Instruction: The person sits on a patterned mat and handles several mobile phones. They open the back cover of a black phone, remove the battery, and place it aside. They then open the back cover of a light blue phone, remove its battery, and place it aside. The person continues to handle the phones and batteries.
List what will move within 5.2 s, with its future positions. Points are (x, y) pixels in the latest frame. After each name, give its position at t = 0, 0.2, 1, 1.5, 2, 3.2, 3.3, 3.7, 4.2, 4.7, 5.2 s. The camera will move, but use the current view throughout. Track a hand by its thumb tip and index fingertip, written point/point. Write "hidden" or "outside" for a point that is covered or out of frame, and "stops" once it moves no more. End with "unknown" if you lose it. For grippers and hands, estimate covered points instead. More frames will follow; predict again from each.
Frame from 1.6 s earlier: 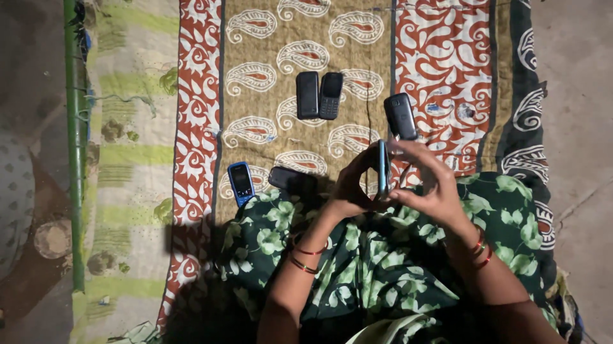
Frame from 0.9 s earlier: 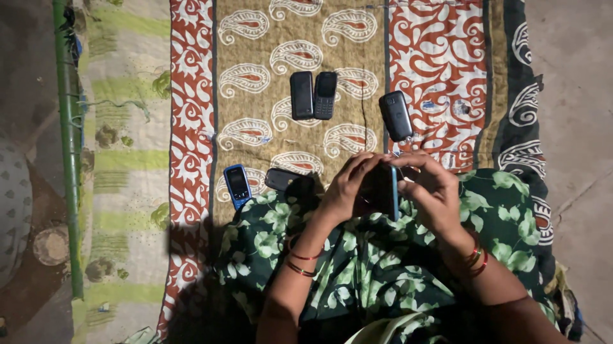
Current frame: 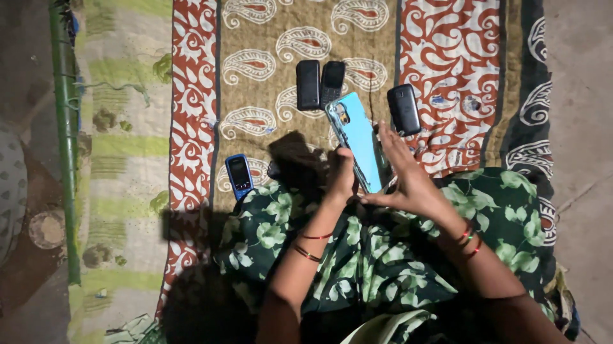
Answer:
light blue smartphone: (351, 146) (354, 141) (360, 133) (356, 131) (361, 133) (357, 153) (355, 151) (355, 142) (373, 149) (377, 165) (372, 138)
light blue smartphone back cover: (360, 141) (365, 136) (403, 111) (398, 111) (388, 119) (383, 139) (380, 133) (373, 122) (397, 124) stops
left hand: (344, 152)/(364, 138) (346, 140)/(358, 149) (351, 154)/(353, 126) (350, 154)/(352, 133) (342, 141)/(351, 138) (340, 135)/(349, 133) (336, 133)/(347, 127) (335, 133)/(341, 130) (349, 140)/(365, 132) (363, 140)/(374, 141) (353, 128)/(367, 123)
right hand: (365, 201)/(382, 127) (365, 192)/(379, 127) (429, 141)/(419, 133) (421, 139)/(414, 135) (364, 165)/(376, 150) (417, 130)/(417, 116) (411, 132)/(406, 128) (390, 160)/(382, 146) (383, 175)/(379, 164) (393, 153)/(393, 152) (372, 165)/(378, 158)

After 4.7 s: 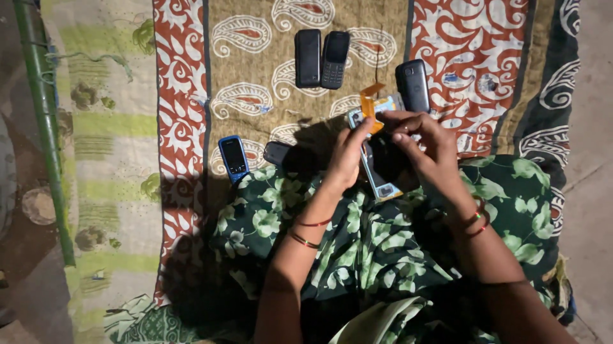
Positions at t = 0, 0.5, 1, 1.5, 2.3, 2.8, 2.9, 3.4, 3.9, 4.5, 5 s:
light blue smartphone: (380, 150) (375, 121) (382, 119) (382, 116) (386, 111) (399, 117) (401, 118) (400, 128) (392, 122) (362, 107) (358, 107)
light blue smartphone back cover: (404, 105) (403, 103) (402, 101) (421, 98) (416, 108) hidden hidden hidden hidden (393, 90) (390, 96)
left hand: (366, 122)/(377, 123) (355, 109)/(372, 103) (362, 121)/(365, 126) (356, 113)/(383, 111) (378, 139)/(378, 108) (381, 151)/(388, 121) (380, 154)/(389, 122) (386, 157)/(392, 119) (370, 140)/(380, 111) (359, 122)/(352, 101) (354, 120)/(348, 101)
right hand: (398, 139)/(398, 138) (375, 150)/(382, 143) (390, 142)/(398, 140) (384, 141)/(388, 134) (396, 167)/(402, 165) (386, 142)/(402, 130) (392, 140)/(407, 127) (423, 118)/(424, 116) (415, 130)/(416, 126) (422, 134)/(421, 134) (424, 130)/(428, 133)

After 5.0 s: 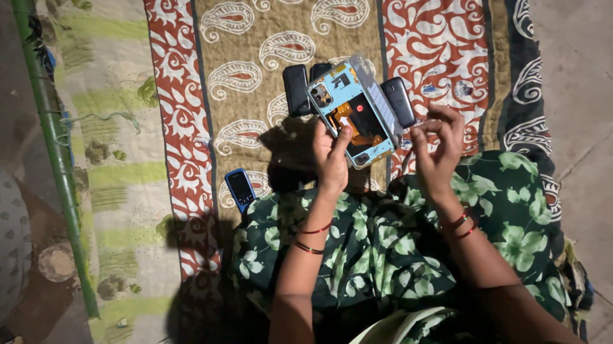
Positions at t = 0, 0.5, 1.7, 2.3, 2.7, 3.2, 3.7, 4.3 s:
light blue smartphone: (351, 117) (349, 118) (334, 119) (335, 120) (336, 119) (330, 119) (332, 120) (342, 122)
light blue smartphone back cover: (378, 103) (378, 105) (359, 104) (364, 105) (365, 105) (355, 103) (361, 105) (368, 111)
left hand: (348, 129)/(340, 113) (341, 125)/(339, 114) (327, 130)/(323, 118) (329, 130)/(326, 117) (330, 130)/(326, 116) (322, 130)/(317, 119) (325, 133)/(317, 118) (333, 133)/(329, 117)
right hand: (414, 129)/(418, 131) (393, 149)/(400, 147) (380, 164)/(387, 166) (385, 159)/(391, 158) (390, 158)/(391, 157) (386, 161)/(381, 151) (387, 165)/(384, 159) (401, 157)/(400, 152)

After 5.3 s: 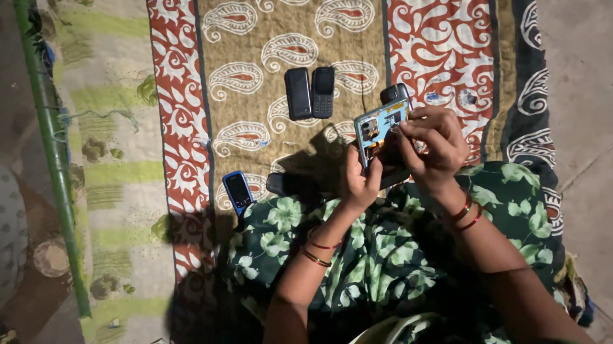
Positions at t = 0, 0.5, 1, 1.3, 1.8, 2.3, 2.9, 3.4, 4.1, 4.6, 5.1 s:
light blue smartphone: (384, 143) (386, 142) (385, 141) (388, 143) (388, 144) (394, 148) (395, 151) (389, 152) (394, 145) (397, 146) (382, 148)
left hand: (377, 159)/(373, 141) (375, 161)/(373, 142) (374, 159)/(373, 143) (380, 158)/(378, 144) (379, 160)/(376, 145) (384, 161)/(382, 148) (385, 162)/(384, 148) (381, 161)/(379, 144) (380, 166)/(380, 143) (381, 164)/(377, 143) (375, 150)/(373, 133)
right hand: (400, 129)/(406, 123) (399, 131)/(405, 125) (398, 133)/(404, 126) (401, 128)/(411, 122) (401, 134)/(407, 126) (408, 125)/(416, 120) (408, 126)/(419, 122) (405, 130)/(411, 124) (396, 143)/(400, 133) (404, 138)/(408, 129) (423, 111)/(424, 113)

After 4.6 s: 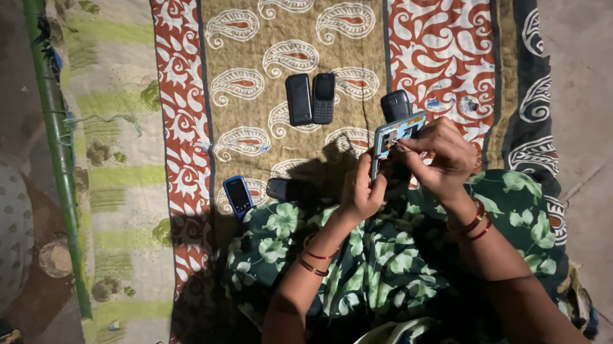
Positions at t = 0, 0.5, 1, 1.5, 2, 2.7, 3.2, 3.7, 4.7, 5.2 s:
light blue smartphone: (397, 155) (382, 156) (366, 144) (364, 143) (371, 143) (384, 149) (380, 147) (393, 145) (404, 141) (404, 140)
light blue smartphone back cover: hidden (413, 152) (409, 134) (412, 129) (406, 132) (387, 147) (383, 145) (396, 143) (407, 140) (406, 139)
left hand: (382, 172)/(377, 151) (375, 158)/(373, 141) (357, 148)/(354, 133) (362, 152)/(357, 133) (369, 158)/(365, 129) (374, 156)/(375, 134) (371, 153)/(369, 142) (272, 186)/(261, 154) (247, 256)/(237, 239) (241, 239)/(230, 226)
right hand: (403, 147)/(406, 139) (422, 120)/(424, 122) (428, 103)/(425, 108) (449, 102)/(445, 109) (445, 106)/(439, 113) (411, 129)/(408, 135) (401, 140)/(402, 146) (408, 139)/(410, 145) (423, 137)/(422, 142) (423, 135)/(421, 141)

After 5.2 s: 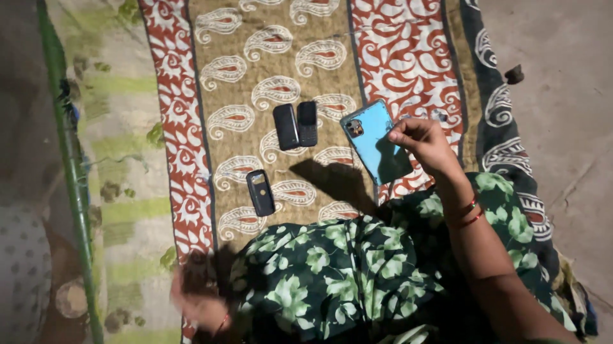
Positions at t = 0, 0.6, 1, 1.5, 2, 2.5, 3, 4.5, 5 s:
light blue smartphone: (376, 144) (347, 161) (341, 154) (342, 156) (360, 154) (373, 154) (376, 153) (411, 153) (358, 162)
light blue smartphone back cover: (378, 143) (349, 160) (343, 152) (343, 153) (374, 149) (376, 153) (378, 152) (361, 157) (374, 147)
left hand: (238, 257)/(228, 245) (331, 162)/(356, 153) (327, 158)/(363, 146) (341, 161)/(348, 138) (345, 156)/(346, 150) (363, 163)/(360, 147) (368, 168)/(359, 154) (353, 167)/(333, 147) (349, 173)/(359, 154)
right hand: (392, 138)/(392, 143) (362, 147)/(361, 151) (347, 195)/(352, 188) (361, 186)/(363, 183) (387, 160)/(385, 161) (397, 157)/(395, 157) (396, 162)/(394, 162) (414, 144)/(401, 146) (380, 178)/(376, 173)

